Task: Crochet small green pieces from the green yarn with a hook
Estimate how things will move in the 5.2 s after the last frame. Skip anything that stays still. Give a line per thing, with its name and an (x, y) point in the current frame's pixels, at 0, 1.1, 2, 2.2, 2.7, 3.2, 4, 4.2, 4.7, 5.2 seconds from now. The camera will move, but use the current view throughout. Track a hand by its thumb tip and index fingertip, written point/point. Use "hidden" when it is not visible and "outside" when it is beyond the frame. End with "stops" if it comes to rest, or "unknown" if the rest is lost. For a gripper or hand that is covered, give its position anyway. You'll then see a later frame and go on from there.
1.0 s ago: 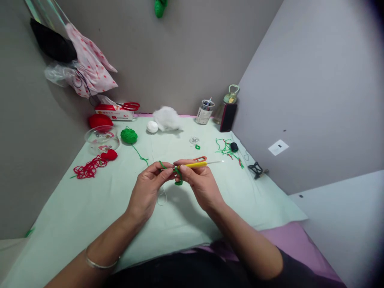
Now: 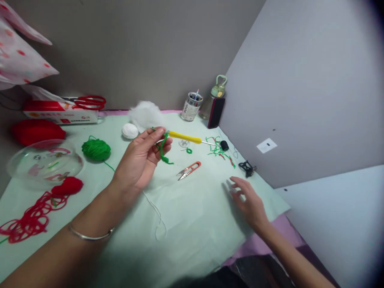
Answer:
yellow-handled crochet hook: (184, 137) (162, 145) (175, 138) (177, 139) (177, 139) (202, 172) (213, 169) (215, 169) (213, 183) (223, 164)
green crochet piece with stem: (164, 152) (148, 165) (161, 156) (163, 158) (163, 158) (183, 182) (192, 175) (193, 176) (192, 190) (186, 192)
orange thread snips: (190, 170) (185, 169) (174, 167) (172, 170) (176, 167) (193, 196) stops
left hand: (163, 129)/(160, 130) (133, 150)/(134, 145) (148, 143)/(151, 136) (150, 143)/(152, 136) (150, 143)/(152, 136) (176, 161)/(178, 160) (193, 172)/(182, 155) (194, 172)/(183, 156) (193, 171)/(186, 161) (191, 171)/(187, 159)
right hand: (233, 190)/(229, 182) (194, 172)/(188, 172) (181, 164)/(170, 174) (179, 163)/(167, 178) (182, 161)/(172, 179) (196, 174)/(190, 157) (205, 167)/(193, 167) (201, 169)/(194, 169) (197, 178)/(191, 171) (215, 162)/(209, 164)

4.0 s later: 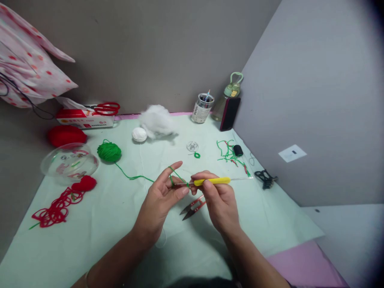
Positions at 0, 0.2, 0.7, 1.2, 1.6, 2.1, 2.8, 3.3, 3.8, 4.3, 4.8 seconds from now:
yellow-handled crochet hook: (211, 182) (213, 182) (211, 198) (223, 177) (226, 178) (231, 178) (219, 176) (214, 169) (211, 167) (209, 176) (210, 176)
green crochet piece with stem: (189, 186) (190, 187) (189, 202) (181, 203) (199, 198) (216, 199) (206, 199) (190, 187) (189, 177) (184, 185) (183, 183)
small green crocheted ring: (197, 155) (197, 155) (197, 155) (197, 155) (197, 155) (198, 154) (175, 167) (174, 176) (175, 180) stops
left hand: (190, 184)/(182, 163) (191, 183)/(183, 164) (190, 182)/(187, 169) (187, 182)/(188, 167) (195, 183)/(192, 181) (198, 156)/(201, 156) (183, 165)/(175, 166) (181, 174)/(173, 175) (180, 176)/(171, 176) (177, 174)/(173, 178) (179, 175)/(176, 179)
right hand: (203, 179)/(191, 177) (197, 182)/(191, 180) (195, 190)/(186, 182) (214, 175)/(207, 176) (218, 180)/(211, 181) (229, 185)/(222, 189) (216, 176)/(207, 182) (205, 167)/(197, 171) (202, 164)/(197, 167) (194, 174)/(189, 176) (195, 173)/(189, 174)

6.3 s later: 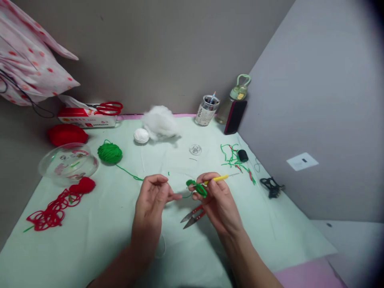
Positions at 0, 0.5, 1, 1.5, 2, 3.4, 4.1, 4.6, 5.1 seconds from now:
yellow-handled crochet hook: (216, 180) (223, 183) (234, 191) (248, 200) (231, 190) (223, 174) (211, 180) (220, 176) (219, 188)
green crochet piece with stem: (201, 190) (195, 201) (207, 186) (215, 244) (206, 216) (205, 207) (201, 223) (205, 209) (202, 214)
small green crocheted ring: (191, 184) (223, 203) (227, 190) (267, 274) (242, 233) (224, 192) (206, 200) (208, 191) (197, 206)
left hand: (167, 181)/(168, 183) (201, 208)/(202, 203) (164, 177)/(167, 198) (205, 239)/(182, 269) (206, 205)/(197, 216) (186, 215)/(186, 221) (149, 161)/(158, 165) (173, 172)/(185, 168) (159, 160)/(175, 191)
right hand: (210, 179)/(204, 181) (225, 185)/(217, 192) (227, 177)/(222, 181) (257, 224)/(241, 235) (237, 205)/(230, 214) (223, 177)/(219, 182) (209, 184)/(203, 191) (215, 178)/(208, 184) (209, 192)/(199, 196)

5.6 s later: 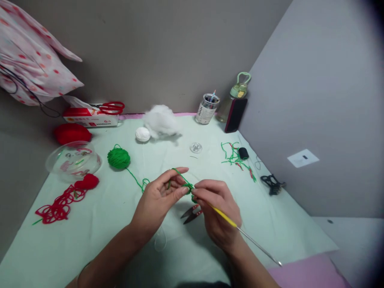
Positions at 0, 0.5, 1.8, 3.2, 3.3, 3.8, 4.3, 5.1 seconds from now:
yellow-handled crochet hook: (225, 217) (205, 223) (229, 191) (224, 201) (231, 185) (208, 216) (229, 193) (226, 182)
green crochet piece with stem: (193, 194) (192, 188) (178, 195) (194, 199) (185, 196) (188, 200) (192, 202) (181, 195)
small green crocheted ring: (189, 187) hidden (179, 186) hidden hidden hidden hidden hidden
right hand: (199, 196)/(190, 188) (192, 201)/(187, 194) (210, 186)/(204, 182) (203, 191)/(194, 186) (213, 183)/(204, 183) (197, 193)/(187, 187) (207, 186)/(199, 183) (211, 182)/(201, 181)

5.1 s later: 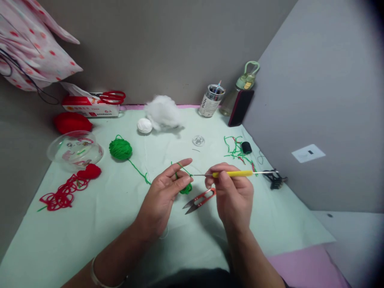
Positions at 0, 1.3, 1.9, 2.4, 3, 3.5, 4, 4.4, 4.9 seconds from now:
yellow-handled crochet hook: (233, 174) (220, 181) (220, 180) (192, 194) (187, 233) (183, 230) (176, 197) (187, 183) (189, 184)
green crochet piece with stem: (185, 186) (188, 188) (186, 193) (171, 204) (172, 218) (167, 215) (158, 193) (160, 196) (164, 200)
orange thread snips: (199, 200) (199, 200) (199, 200) (199, 208) (203, 194) (188, 190) (197, 170) stops
left hand: (193, 174)/(191, 161) (194, 175)/(191, 164) (195, 177)/(193, 172) (178, 187)/(176, 188) (186, 205)/(187, 183) (182, 201)/(182, 178) (170, 185)/(164, 166) (173, 193)/(170, 175) (177, 198)/(173, 202)
right hand: (216, 174)/(206, 172) (198, 178)/(191, 175) (202, 175)/(196, 175) (202, 210)/(196, 208) (203, 198)/(197, 190) (188, 192)/(183, 185) (173, 204)/(168, 200) (174, 190)/(184, 193) (177, 188)/(190, 198)

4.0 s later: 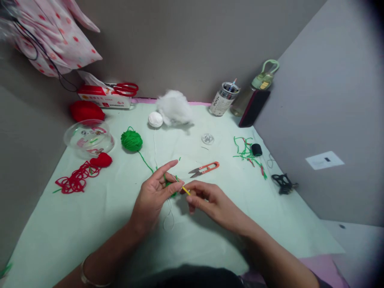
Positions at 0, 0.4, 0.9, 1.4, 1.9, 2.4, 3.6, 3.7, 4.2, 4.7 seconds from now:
yellow-handled crochet hook: (187, 191) (198, 179) (200, 180) (197, 180) (200, 179) (192, 190) (190, 199) (190, 199) (190, 199) (193, 197)
green crochet piece with stem: (170, 186) (171, 189) (176, 193) (176, 197) (178, 194) (177, 201) (168, 189) (169, 190) (171, 194) hidden
orange thread snips: (205, 169) (205, 169) (205, 169) (205, 169) (205, 169) (205, 169) (196, 174) (192, 177) (188, 177) (196, 170)
left hand: (184, 179)/(176, 160) (184, 187)/(181, 169) (189, 193)/(184, 196) (187, 193)/(182, 201) (190, 189)/(183, 199) (185, 196)/(184, 202) (174, 176)/(172, 182) (176, 178)/(173, 185) (181, 186)/(178, 192) (181, 190)/(184, 191)
right hand: (185, 198)/(179, 193) (188, 184)/(195, 188) (191, 182)/(202, 193) (189, 183)/(191, 196) (190, 179)/(190, 192) (183, 189)/(192, 201) (201, 173)/(191, 172) (194, 178)/(184, 178) (189, 179)/(181, 183) (174, 200)/(172, 185)

